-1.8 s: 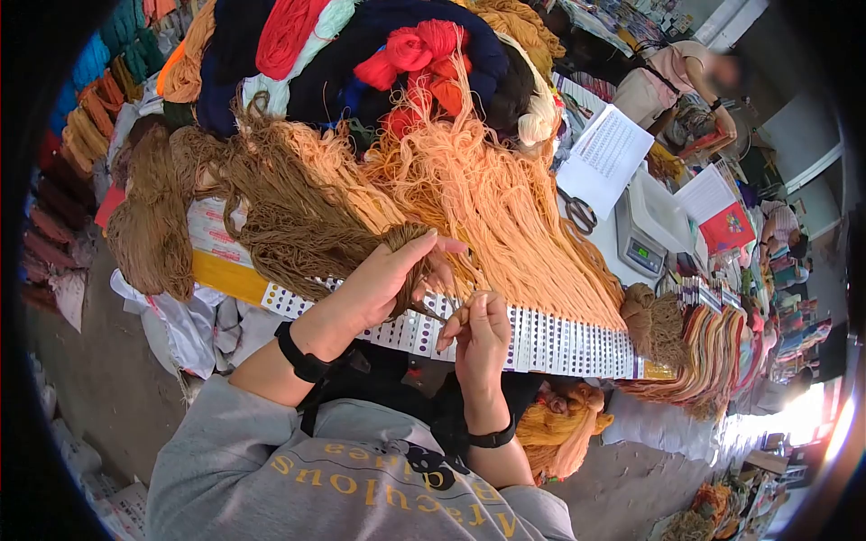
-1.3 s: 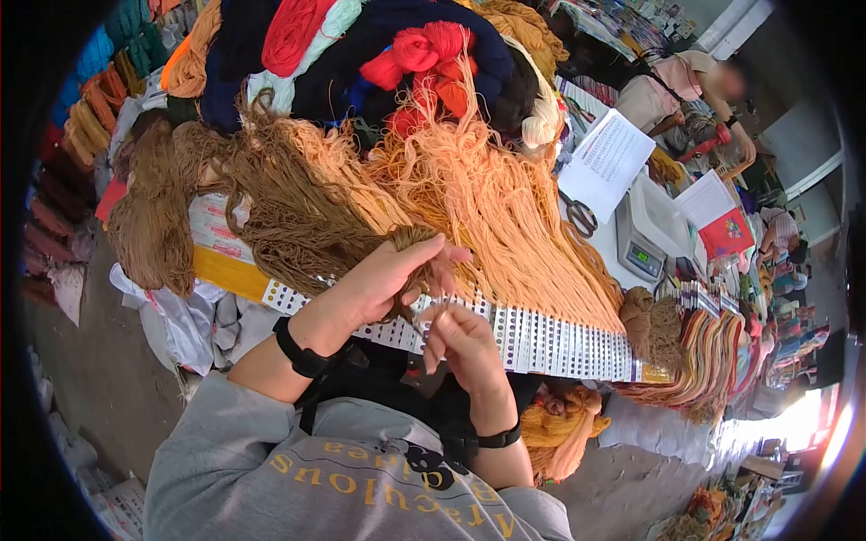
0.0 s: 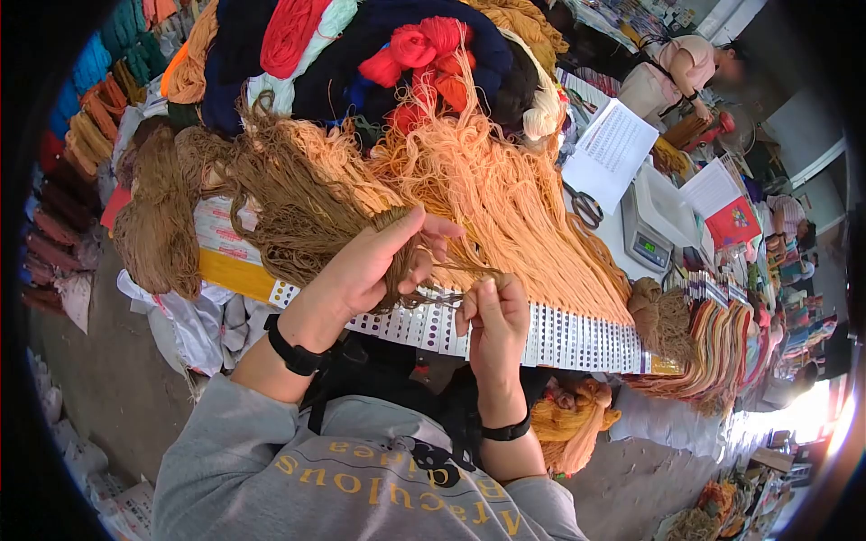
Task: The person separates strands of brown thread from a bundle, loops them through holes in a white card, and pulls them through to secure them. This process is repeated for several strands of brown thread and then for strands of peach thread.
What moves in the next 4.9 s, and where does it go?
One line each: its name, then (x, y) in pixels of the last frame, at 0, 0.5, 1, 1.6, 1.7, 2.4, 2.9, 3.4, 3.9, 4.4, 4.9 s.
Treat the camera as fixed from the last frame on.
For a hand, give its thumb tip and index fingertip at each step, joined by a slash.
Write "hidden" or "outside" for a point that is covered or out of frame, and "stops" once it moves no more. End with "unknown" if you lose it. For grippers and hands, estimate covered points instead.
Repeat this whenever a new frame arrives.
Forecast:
brown thread bundle: (338, 237) (305, 209) (220, 205) (336, 268) (336, 270) (340, 265) (340, 229) (347, 227) (328, 237) (338, 232) (366, 244)
brown thread strands: (468, 270) (540, 279) (595, 327) (555, 328) (556, 328) (548, 329) (533, 323) (521, 319) (407, 245) (438, 273) hidden
left hand: (413, 206)/(450, 233) (216, 146)/(213, 159) (142, 82)/(173, 67) (449, 294)/(449, 303) (456, 306)/(452, 302) (437, 282)/(434, 288) (419, 230)/(427, 240) (427, 245)/(426, 257) (335, 160)/(342, 168) (430, 232)/(441, 239) (453, 231)/(485, 249)
right hand: (488, 282)/(478, 291) (697, 296)/(696, 292) (729, 296)/(727, 292) (467, 295)/(463, 299) (468, 294)/(465, 297) (460, 298)/(469, 293) (462, 297)/(469, 293) (448, 306)/(466, 293) (450, 305)/(465, 294) (453, 292)/(458, 283) (486, 292)/(475, 301)

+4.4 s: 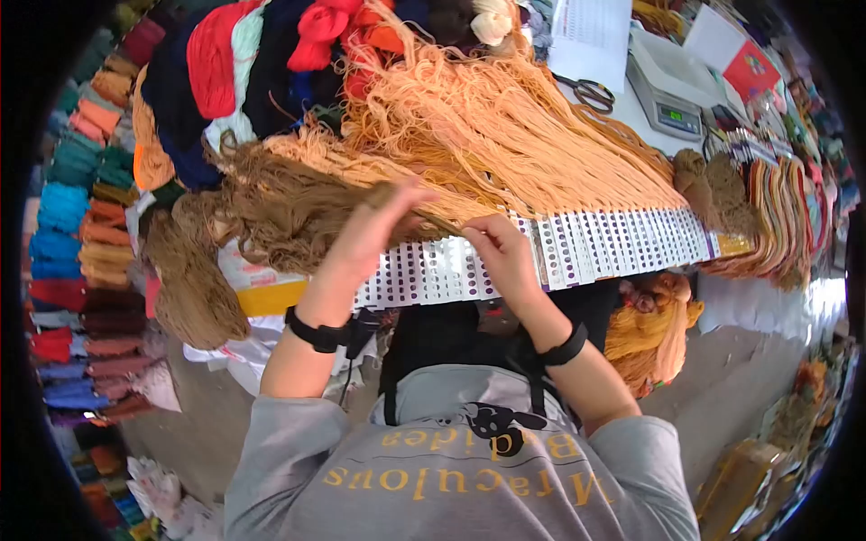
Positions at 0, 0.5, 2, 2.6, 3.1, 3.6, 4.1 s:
brown thread bundle: (318, 227) (343, 228) (333, 230) (337, 233) (329, 231) (331, 230) (328, 218)
brown thread strands: hidden hidden (473, 248) (464, 234) (456, 221) (455, 225) (537, 178)
left hand: (407, 186)/(427, 186) (425, 174)/(472, 179) (405, 174)/(452, 181) (424, 191)/(481, 207) (417, 183)/(469, 189) (412, 182)/(462, 184) (245, 177)/(240, 200)
right hand: (467, 235)/(470, 223) (490, 225)/(482, 238) (516, 225)/(497, 245) (455, 230)/(452, 233) (468, 219)/(461, 218) (471, 218)/(464, 222) (713, 166)/(699, 158)

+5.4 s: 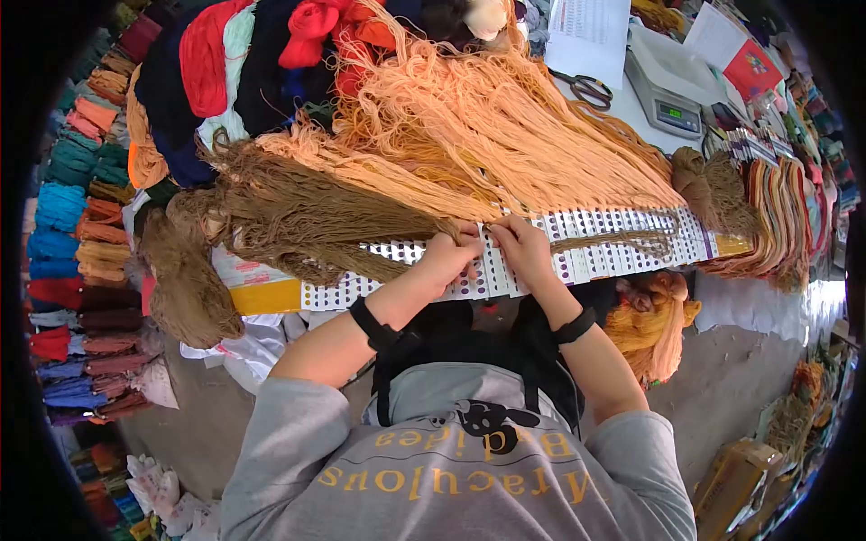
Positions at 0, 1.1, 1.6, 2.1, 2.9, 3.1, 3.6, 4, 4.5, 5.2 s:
brown thread bundle: (345, 253) (349, 236) (357, 232) (309, 224) (345, 230) (331, 222) (326, 226) (328, 225) (327, 225) (334, 234)
brown thread strands: (595, 241) (590, 244) (578, 239) (382, 185) hidden hidden hidden hidden hidden hidden
brown thread strands: hidden hidden hidden hidden hidden (465, 215) (459, 237) (464, 240) (462, 261) (520, 217)
left hand: (483, 243)/(483, 239) (457, 218)/(456, 224) (478, 229)/(475, 233) (253, 129)/(266, 131) (442, 183)/(491, 197) (414, 174)/(461, 178) (405, 170)/(450, 173) (407, 169)/(454, 172) (410, 170)/(458, 175) (433, 185)/(483, 200)
right hand: (498, 229)/(496, 229) (487, 232)/(495, 225) (490, 233)/(497, 222) (481, 243)/(493, 228) (480, 226)/(474, 233) (500, 219)/(490, 239) (499, 222)/(488, 243) (503, 222)/(492, 243) (500, 223)/(487, 245) (457, 224)/(451, 225)

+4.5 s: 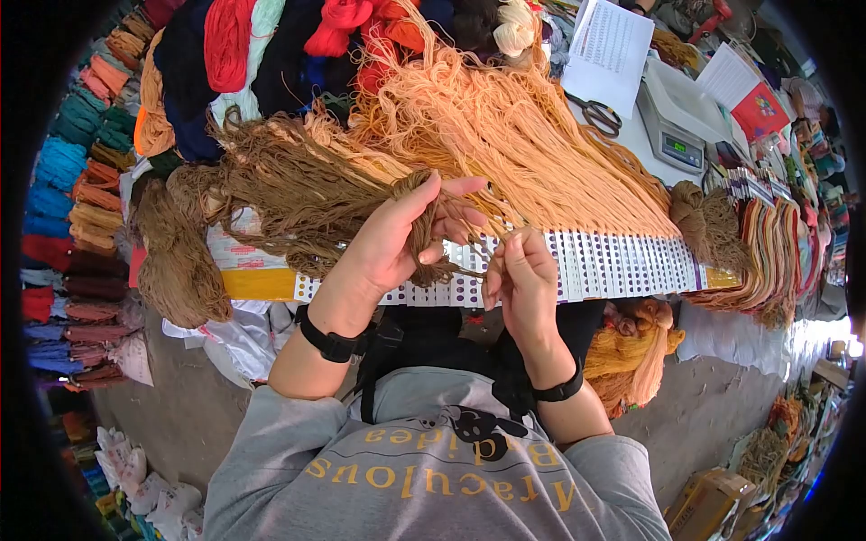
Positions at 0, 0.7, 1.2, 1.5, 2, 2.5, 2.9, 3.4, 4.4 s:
brown thread bundle: (341, 216) (349, 226) (328, 212) (273, 214) (343, 232) (351, 253) (358, 250) (359, 249) (366, 232)
brown thread strands: (471, 268) (531, 231) (572, 206) (601, 215) (637, 263) (610, 264) (612, 264) (601, 264) (584, 262)
left hand: (432, 173)/(475, 184) (454, 191)/(498, 211) (220, 176)/(230, 168) (142, 187)/(151, 175) (439, 209)/(461, 218) (496, 253)/(493, 250) (491, 245)/(496, 247) (478, 228)/(477, 236) (502, 250)/(510, 248)
right hand: (511, 235)/(496, 255) (471, 231)/(464, 232) (737, 211)/(730, 197) (774, 229)/(775, 223) (550, 239)/(551, 228) (510, 240)/(510, 242) (504, 243)/(506, 246) (502, 242)/(510, 235) (517, 240)/(521, 232)

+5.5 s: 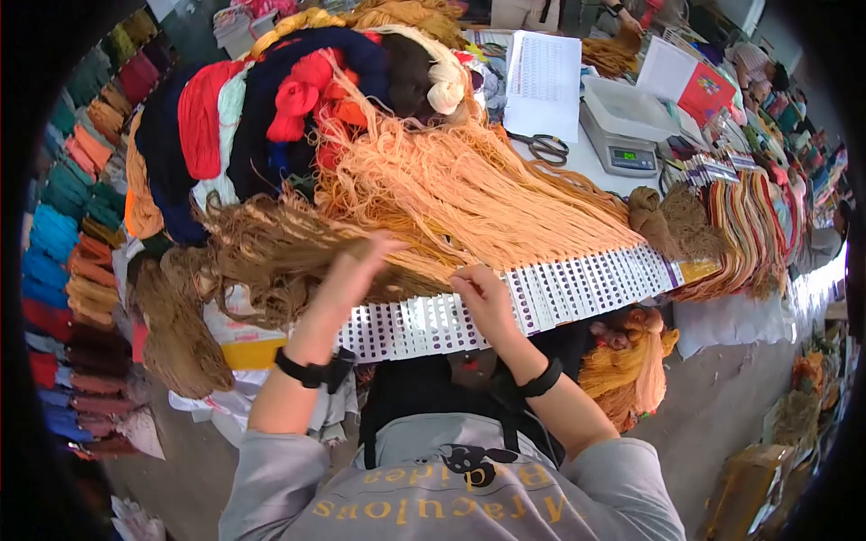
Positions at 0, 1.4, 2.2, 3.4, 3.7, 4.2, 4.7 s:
brown thread bundle: (298, 264) (323, 282) (324, 282) (317, 279) stops
left hand: (387, 242)/(401, 242) (397, 239)/(440, 262) (399, 236)/(448, 239) (383, 227)/(425, 228) stops
right hand: (456, 282)/(457, 276) (462, 288)/(455, 307) (457, 268)/(447, 277) (472, 271)/(462, 290) (474, 270)/(462, 289) (452, 278)/(447, 290) (452, 278)/(447, 293)

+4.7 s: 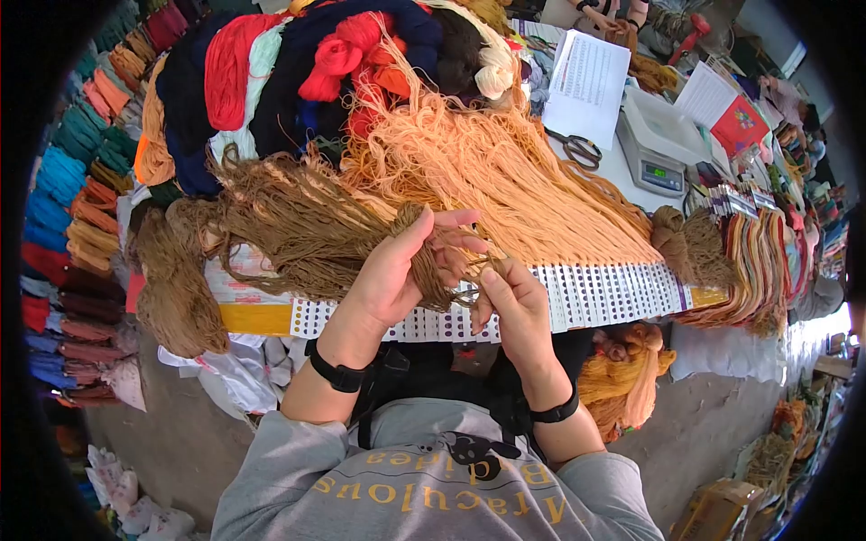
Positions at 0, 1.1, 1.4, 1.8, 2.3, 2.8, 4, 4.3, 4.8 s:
brown thread bundle: (341, 252) (300, 249) (233, 262) (209, 222) (140, 251) (371, 275) (364, 282) (366, 278) (380, 275)
brown thread strands: (474, 266) (518, 231) (655, 273) (694, 270) (756, 264) (630, 288) (604, 292) (598, 289) (588, 292)
left hand: (425, 208)/(471, 214) (188, 217)/(192, 219) (131, 204)/(138, 191) (118, 184)/(132, 171) (60, 177)/(59, 168) (459, 253)/(473, 261) (483, 279)/(484, 288) (473, 266)/(473, 277) (502, 288)/(503, 290)
right hand: (491, 271)/(481, 285) (739, 219)/(733, 208) (799, 232)/(793, 235) (783, 193)/(775, 188) (772, 191)/(770, 186) (517, 280)/(512, 281) (498, 277)/(502, 273) (496, 280)/(506, 274) (506, 279)/(509, 273)

